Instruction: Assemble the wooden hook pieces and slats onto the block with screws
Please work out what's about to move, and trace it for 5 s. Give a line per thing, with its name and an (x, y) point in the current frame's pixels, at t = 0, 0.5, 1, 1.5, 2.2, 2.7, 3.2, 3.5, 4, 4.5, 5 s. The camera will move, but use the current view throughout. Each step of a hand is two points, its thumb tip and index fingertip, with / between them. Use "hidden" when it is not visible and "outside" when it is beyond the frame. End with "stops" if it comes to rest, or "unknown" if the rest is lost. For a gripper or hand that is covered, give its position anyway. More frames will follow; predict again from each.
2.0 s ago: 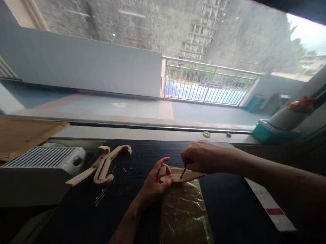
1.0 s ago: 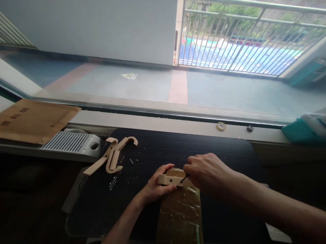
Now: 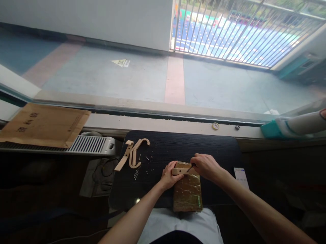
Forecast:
wooden hook piece: (182, 171) (182, 173) (183, 172) (182, 171) (186, 173) (185, 174) (189, 171) stops
left hand: (182, 176)/(178, 162) (183, 177)/(179, 163) (184, 177)/(180, 163) (183, 176)/(176, 162) (179, 176)/(183, 167) (178, 178)/(182, 169) (187, 175)/(187, 175) (188, 174)/(188, 174) stops
right hand: (195, 164)/(194, 166) (194, 164)/(193, 166) (196, 164)/(194, 166) (199, 169)/(199, 172) (198, 176)/(197, 178) (197, 175)/(194, 177) (198, 177)/(196, 179) (197, 175)/(195, 178) (196, 176)/(192, 175) stops

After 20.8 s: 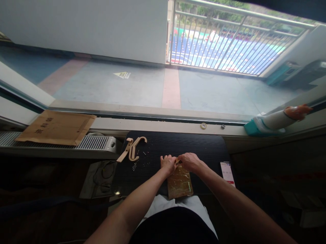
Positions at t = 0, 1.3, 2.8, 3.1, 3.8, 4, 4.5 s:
left hand: (178, 162)/(176, 163) (178, 162)/(175, 163) (178, 164)/(175, 164) (177, 164)/(175, 164) (172, 168)/(173, 162) (170, 169)/(173, 162) (171, 172)/(173, 164)

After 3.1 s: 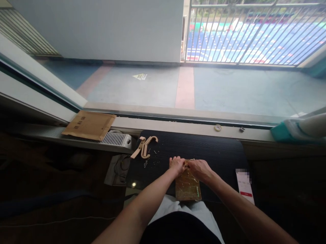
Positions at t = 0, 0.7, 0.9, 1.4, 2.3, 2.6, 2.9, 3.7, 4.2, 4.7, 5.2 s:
block wrapped in brown tape: (187, 183) (187, 183) (187, 183) (187, 183) (187, 183) (187, 183) (187, 183) (187, 183) (187, 183) (192, 183) (194, 184)
left hand: (186, 165)/(184, 165) (180, 168)/(182, 162) (179, 170)/(182, 162) (179, 172)/(181, 164) (183, 179)/(183, 162) (183, 179)/(182, 162) (182, 178)/(182, 163) (184, 174)/(185, 165) (183, 172)/(185, 164) stops
right hand: (190, 165)/(188, 168) (190, 165)/(190, 167) (191, 165)/(191, 167) (194, 166)/(193, 169) (196, 164)/(196, 166) (195, 165)/(196, 167) (195, 167)/(196, 170) (196, 167)/(193, 168) (194, 168)/(193, 169) (193, 164)/(193, 167) (190, 167)/(190, 169)

